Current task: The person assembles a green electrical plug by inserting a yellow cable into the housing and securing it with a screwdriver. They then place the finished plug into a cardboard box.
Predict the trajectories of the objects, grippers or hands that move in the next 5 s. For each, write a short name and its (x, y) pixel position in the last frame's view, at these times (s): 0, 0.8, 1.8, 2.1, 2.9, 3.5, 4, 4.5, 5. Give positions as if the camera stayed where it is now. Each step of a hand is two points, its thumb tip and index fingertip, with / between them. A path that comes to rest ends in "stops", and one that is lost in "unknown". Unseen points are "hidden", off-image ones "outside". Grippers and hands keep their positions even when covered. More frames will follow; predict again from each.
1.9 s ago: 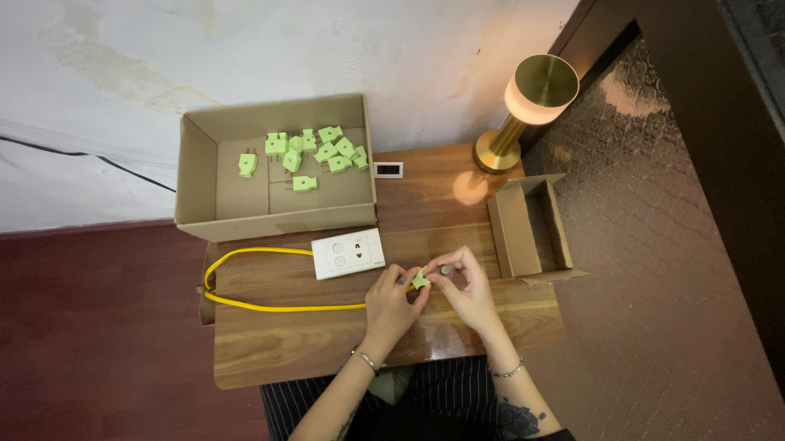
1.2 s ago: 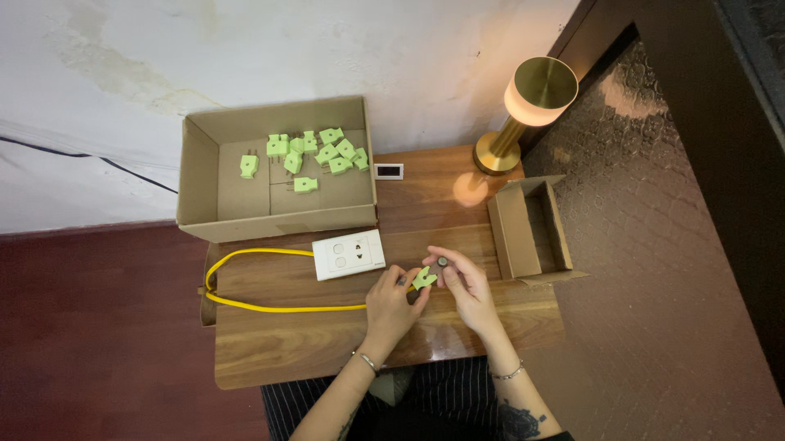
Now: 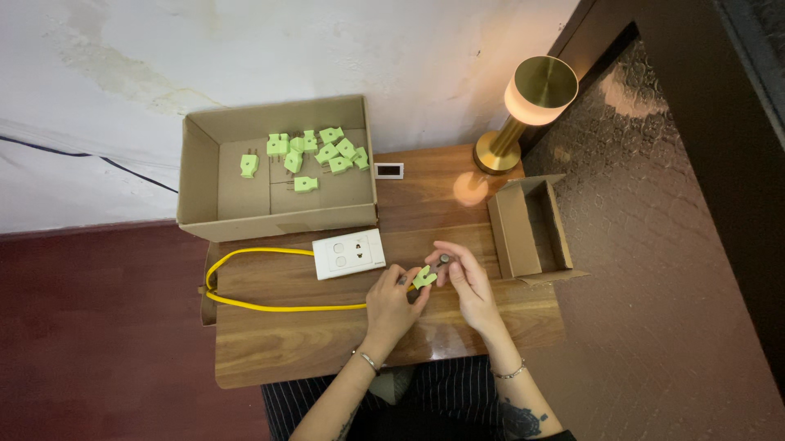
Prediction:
clear tester screwdriver: (440, 263) (437, 268) (445, 267) (480, 269) (482, 270) (465, 261) stops
brass plug pin: hidden hidden (435, 265) (435, 265) (434, 261) (436, 283) (436, 284) (437, 285) hidden
brass plug pin: hidden hidden (438, 272) (439, 271) (439, 267) (438, 289) (438, 291) (438, 292) hidden
left hand: (426, 289)/(417, 272) (426, 289)/(418, 273) (426, 289)/(418, 274) (426, 287)/(418, 273) (428, 284)/(418, 270) (425, 303)/(420, 286) (420, 305)/(413, 281) (405, 300)/(402, 297) (404, 298)/(398, 300)
right hand: (455, 261)/(436, 244) (448, 267)/(429, 255) (465, 279)/(462, 270) (490, 293)/(495, 292) (482, 297)/(494, 282) (448, 302)/(443, 287) (427, 299)/(423, 283) stops

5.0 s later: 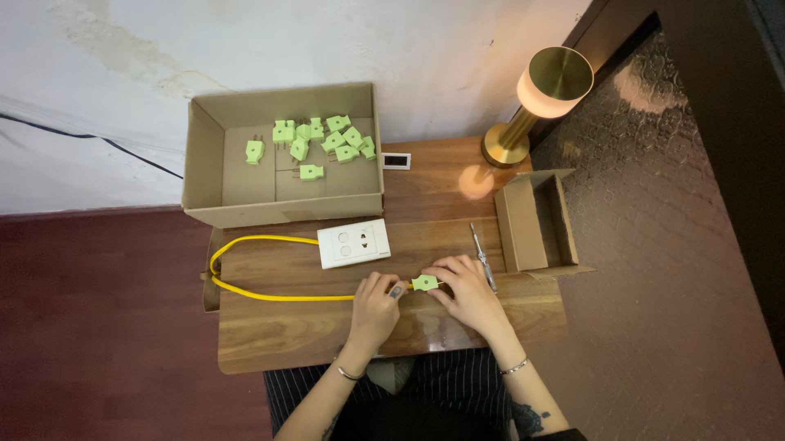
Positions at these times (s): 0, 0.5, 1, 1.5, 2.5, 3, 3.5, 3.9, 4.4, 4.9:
green plug cover: (426, 282) (425, 282) (426, 280) (434, 254) (427, 251) stops
right hand: (430, 294)/(424, 276) (428, 295)/(423, 275) (429, 294)/(424, 273) (437, 265)/(433, 248) (441, 261)/(431, 256) (448, 273)/(440, 271) (444, 277)/(442, 279) (450, 271)/(447, 271) (455, 272)/(451, 268) (449, 286)/(444, 283)

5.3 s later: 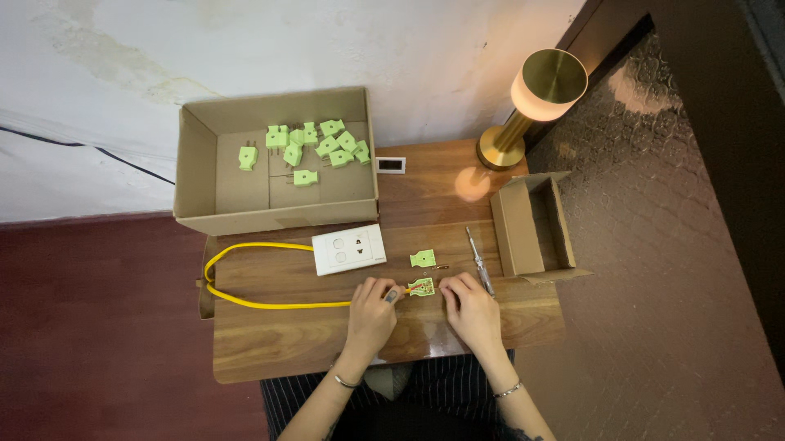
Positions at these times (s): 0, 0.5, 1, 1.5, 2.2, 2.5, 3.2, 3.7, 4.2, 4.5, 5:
yellow cable: (250, 304) (249, 304) (249, 305) (248, 310) (244, 317) stops
left hand: (403, 293)/(400, 295) (403, 293)/(399, 295) (400, 293)/(397, 299) (388, 291)/(388, 292) (357, 280)/(354, 286) (355, 281)/(351, 288) (422, 307)/(418, 286) stops
right hand: (444, 291)/(440, 291) (451, 281)/(448, 278) (440, 294)/(438, 291) (435, 299)/(430, 296) (435, 297)/(431, 296) (435, 297)/(431, 296) (430, 301)/(429, 298) (443, 282)/(442, 277) stops

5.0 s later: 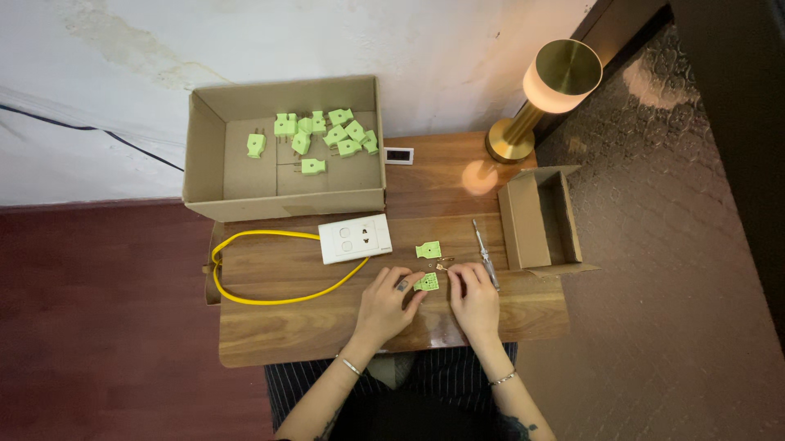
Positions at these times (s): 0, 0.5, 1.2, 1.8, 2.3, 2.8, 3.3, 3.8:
brass plug pin: (446, 258) (446, 258) (446, 258) (446, 258) (446, 260) (443, 271) (438, 278) (438, 277)
brass plug pin: (442, 267) (439, 283) stops

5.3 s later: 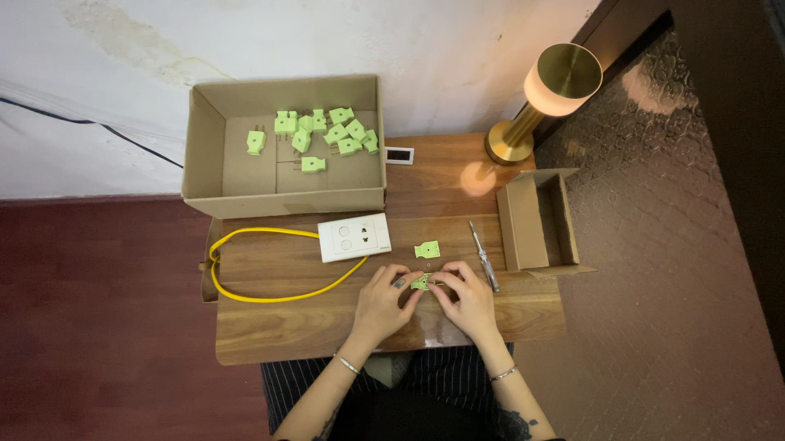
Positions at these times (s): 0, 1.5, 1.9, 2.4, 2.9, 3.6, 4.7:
green plug cover: (428, 250) (439, 245) (437, 246) (438, 246) (438, 268) (425, 282) (425, 282)
right hand: (430, 286)/(431, 281) (445, 254)/(446, 248) (440, 260)/(441, 239) (440, 259)/(442, 239) (439, 279)/(440, 257) (429, 293)/(427, 275) (429, 293)/(424, 275)

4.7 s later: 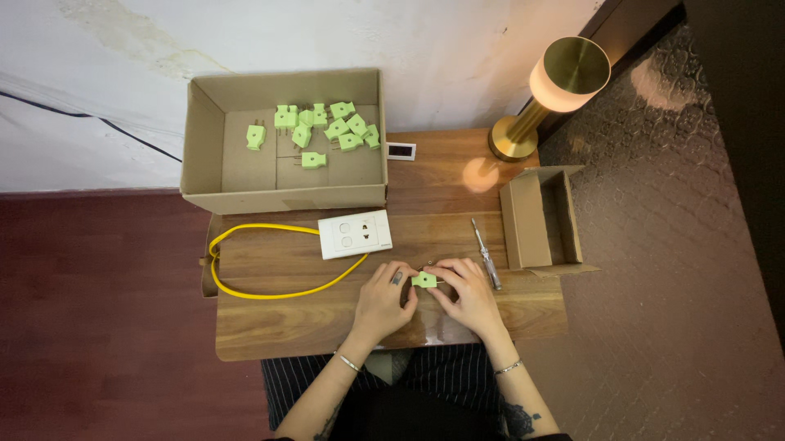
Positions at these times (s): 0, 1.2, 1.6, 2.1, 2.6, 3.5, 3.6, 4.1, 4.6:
left hand: (411, 291)/(416, 278) (418, 287)/(415, 287) (422, 294)/(417, 293) (430, 268)/(427, 265) (430, 268)/(427, 265) (431, 264)/(424, 264) stops
right hand: (430, 290)/(426, 272) (431, 292)/(433, 284) stops

